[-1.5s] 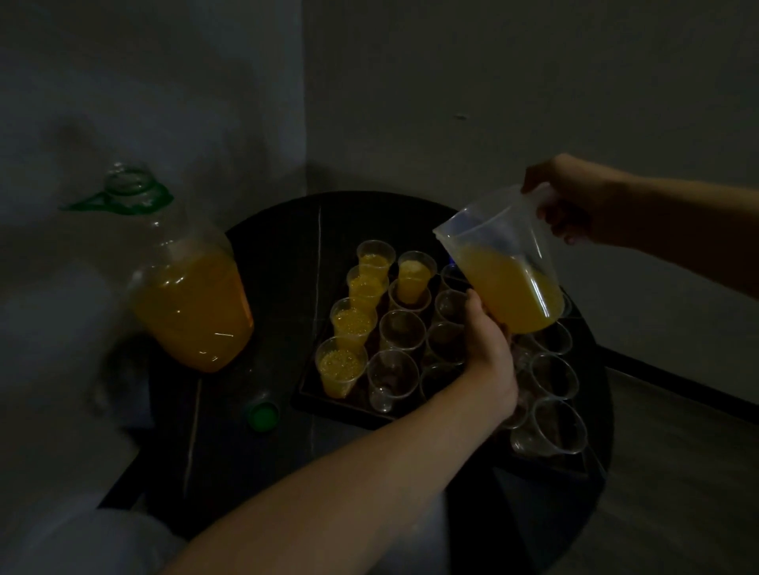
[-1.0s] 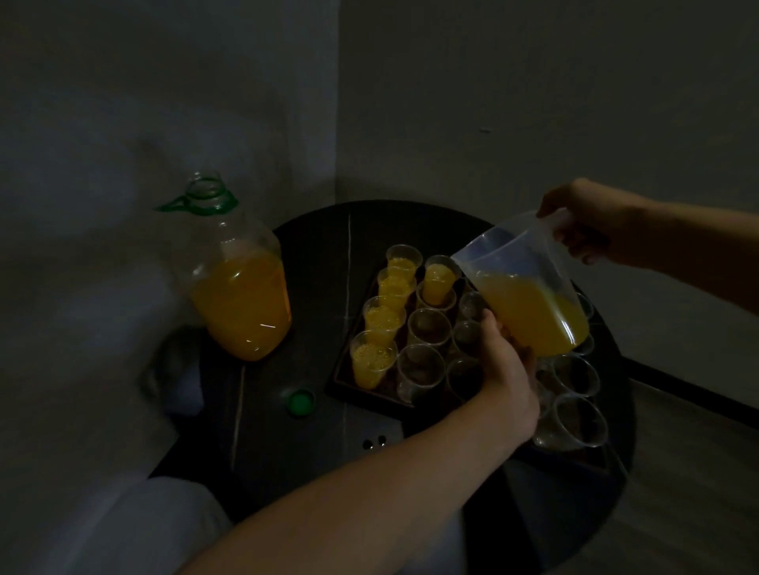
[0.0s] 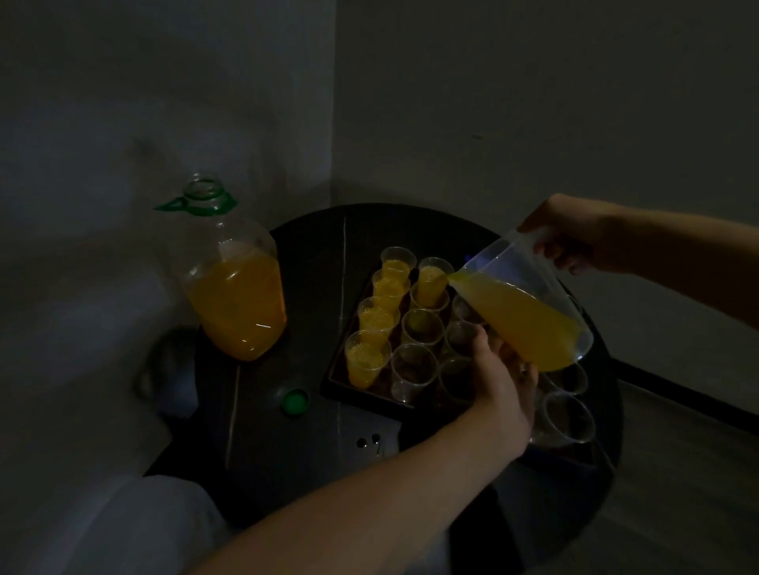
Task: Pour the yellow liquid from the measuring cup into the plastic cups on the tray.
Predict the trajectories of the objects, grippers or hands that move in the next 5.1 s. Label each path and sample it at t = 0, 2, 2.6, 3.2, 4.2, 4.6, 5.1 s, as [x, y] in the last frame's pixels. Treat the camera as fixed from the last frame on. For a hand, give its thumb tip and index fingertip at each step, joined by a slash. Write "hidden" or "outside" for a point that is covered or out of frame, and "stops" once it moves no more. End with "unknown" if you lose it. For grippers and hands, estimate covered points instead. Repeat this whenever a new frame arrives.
clear plastic measuring cup: [523, 302] [538, 301] [531, 297] [523, 297] [529, 327] stops
right hand: [527, 232]/[540, 246] [528, 227]/[547, 244] [525, 227]/[540, 239] [535, 223]/[544, 239] [526, 250]/[541, 272] [522, 252]/[533, 276] [511, 257]/[531, 275]

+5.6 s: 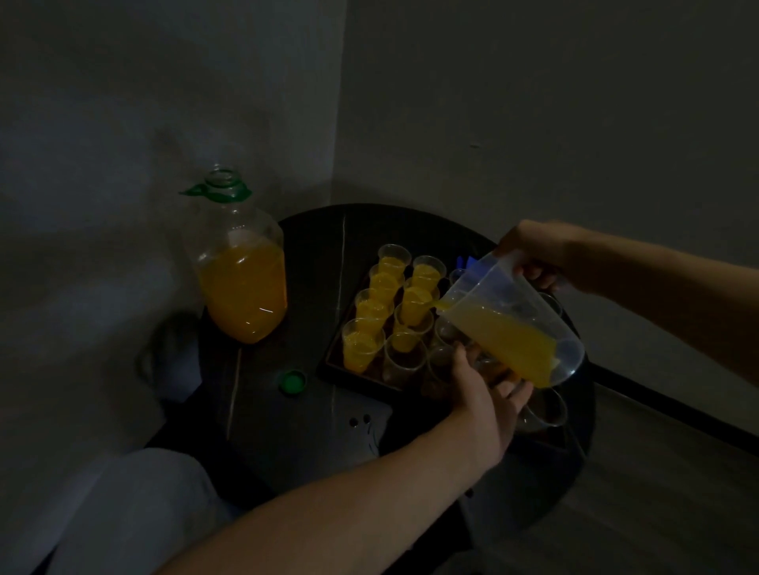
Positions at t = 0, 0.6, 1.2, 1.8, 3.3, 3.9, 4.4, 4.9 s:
clear plastic measuring cup: [509, 321] [515, 319] [518, 321] [514, 319] [500, 330] [496, 345] [502, 358] [501, 358]
left hand: [468, 339]/[486, 340] [473, 338]/[496, 340] [474, 339]/[498, 344] [473, 333]/[494, 337] [456, 348]/[485, 343] [448, 361]/[483, 363] [453, 374]/[493, 376] [455, 373]/[489, 373]
right hand: [497, 255]/[516, 269] [502, 251]/[515, 269] [503, 253]/[516, 270] [498, 254]/[516, 269] [510, 254]/[513, 280] [493, 271]/[512, 292] [487, 286]/[504, 304] [485, 289]/[501, 304]

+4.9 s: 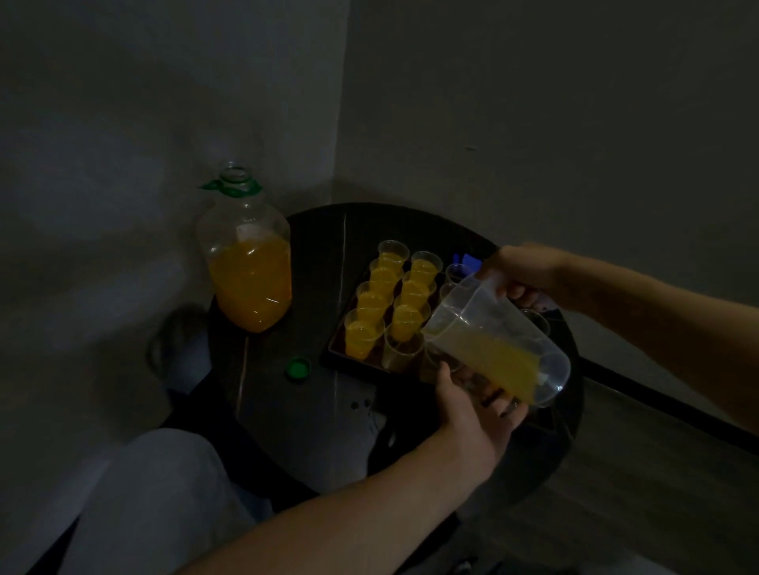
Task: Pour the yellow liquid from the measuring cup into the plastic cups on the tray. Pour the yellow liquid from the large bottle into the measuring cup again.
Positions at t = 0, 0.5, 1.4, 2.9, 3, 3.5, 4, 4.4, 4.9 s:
clear plastic measuring cup: [496, 340] [501, 342] [508, 340] [508, 332] [509, 334] [513, 333] [509, 324] [450, 227] [347, 145]
left hand: [454, 355]/[485, 355] [460, 358]/[487, 358] [464, 355]/[487, 354] [465, 338]/[486, 348] [465, 339]/[486, 349] [469, 338]/[487, 345] [456, 336]/[493, 340] [407, 255]/[430, 252] [325, 192]/[325, 192]
right hand: [482, 278]/[495, 289] [480, 278]/[496, 292] [485, 273]/[500, 288] [476, 264]/[489, 276] [474, 265]/[489, 278] [476, 261]/[493, 275] [507, 252]/[524, 272] [502, 181]/[506, 195] [408, 155]/[393, 168]

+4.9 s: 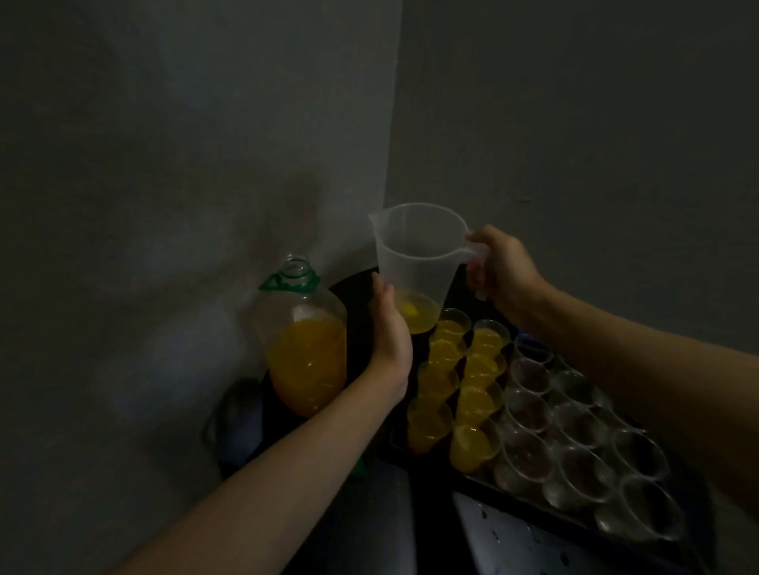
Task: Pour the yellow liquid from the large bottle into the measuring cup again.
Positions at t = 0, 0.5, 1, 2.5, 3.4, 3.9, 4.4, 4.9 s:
clear plastic measuring cup: [419, 264] [380, 290] [378, 302] [359, 320] stops
large clear bottle with green handle: [302, 338] [302, 338] [302, 338] [304, 328] [303, 333] [293, 328] [290, 323] [295, 330]
left hand: [382, 278]/[380, 273] [369, 315]/[346, 306] [369, 324]/[345, 316] [319, 391]/[278, 369] [329, 371]/[267, 333] [297, 371]/[243, 292] [282, 360]/[256, 266] [291, 365]/[283, 266]
right hand: [470, 236]/[452, 248] [420, 266]/[406, 277] [415, 282]/[407, 289] [308, 276]/[324, 236] [277, 279]/[286, 276] [324, 228]/[329, 236] [357, 223]/[357, 229] [377, 241]/[382, 250]

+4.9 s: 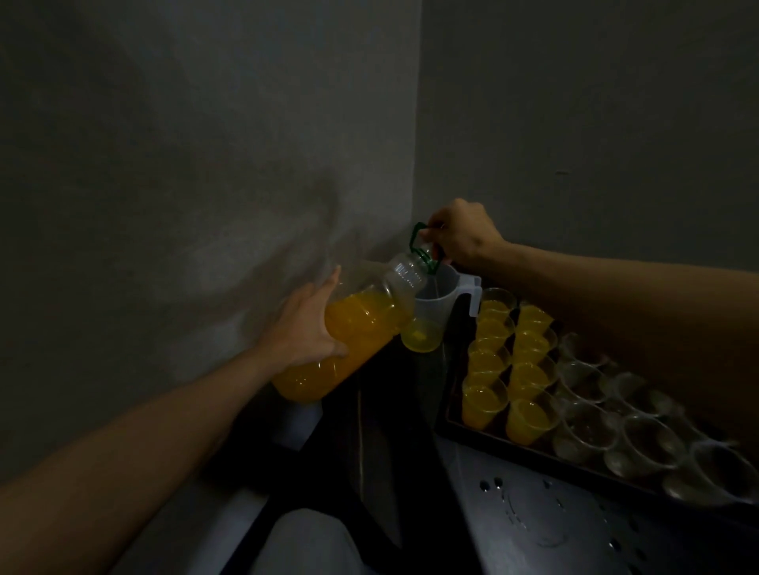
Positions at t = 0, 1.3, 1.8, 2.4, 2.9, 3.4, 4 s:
large clear bottle with green handle: [350, 322] [327, 314] [321, 310] [317, 306] [317, 306] [319, 303] [323, 300]
left hand: [351, 355]/[335, 261] [322, 337]/[329, 249] [316, 333]/[330, 244] [310, 328]/[326, 241] [311, 328]/[327, 240] [313, 327]/[329, 240] [318, 321]/[336, 237]
right hand: [425, 229]/[430, 238] [420, 245]/[423, 250] stops

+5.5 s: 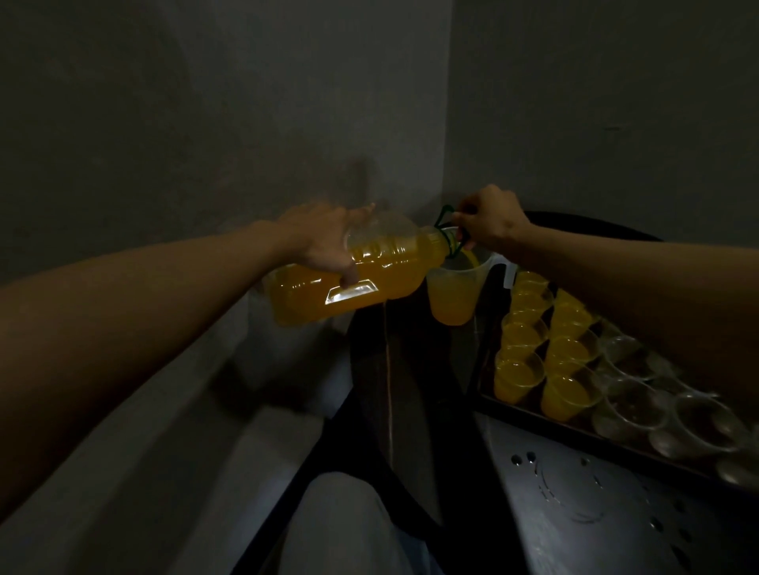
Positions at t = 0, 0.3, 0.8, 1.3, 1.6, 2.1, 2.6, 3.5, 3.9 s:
large clear bottle with green handle: [353, 264] [352, 265] [354, 261] [354, 262] [351, 261] [353, 260] [356, 263] [384, 274] [379, 282]
left hand: [354, 287]/[372, 202] [352, 287]/[370, 205] [352, 281]/[375, 200] [352, 281]/[372, 201] [350, 281]/[370, 202] [350, 281]/[371, 201] [354, 283]/[372, 203] [378, 305]/[371, 217] [384, 317]/[347, 238]
right hand: [457, 213]/[458, 223] [454, 216]/[455, 229] [456, 213]/[459, 227] [456, 211]/[458, 222] [457, 215]/[457, 224] [457, 214]/[458, 225] [463, 212]/[464, 224] [476, 184]/[473, 197] [449, 166]/[439, 170]

